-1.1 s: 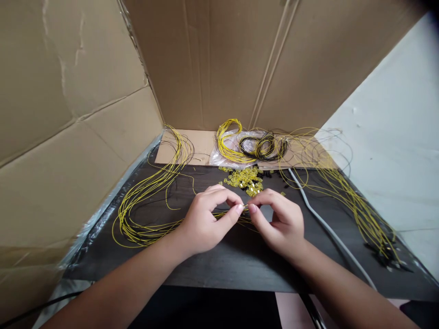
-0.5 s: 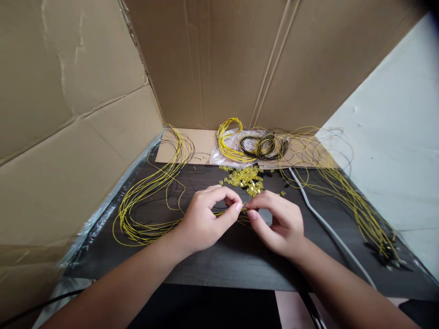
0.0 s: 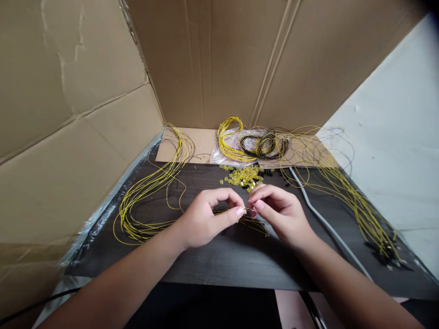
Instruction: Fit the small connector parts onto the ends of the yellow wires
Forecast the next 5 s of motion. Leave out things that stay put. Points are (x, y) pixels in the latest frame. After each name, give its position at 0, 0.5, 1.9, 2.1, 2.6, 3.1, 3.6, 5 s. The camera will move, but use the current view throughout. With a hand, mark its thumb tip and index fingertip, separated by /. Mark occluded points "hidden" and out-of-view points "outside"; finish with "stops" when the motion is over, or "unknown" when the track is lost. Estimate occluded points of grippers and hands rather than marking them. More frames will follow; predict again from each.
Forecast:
left hand: (245, 211)/(243, 215) (244, 208)/(242, 213) (244, 207)/(243, 211) (242, 207)/(243, 211) (239, 207)/(240, 210) (242, 208)/(241, 204) (237, 207)/(239, 210) (232, 199)/(232, 201)
right hand: (254, 205)/(251, 204) (248, 211)/(246, 208) (248, 209)/(249, 209) (249, 209)/(247, 206) (249, 209)/(246, 210) (247, 208)/(247, 209) (246, 208)/(245, 210) (270, 178)/(266, 173)

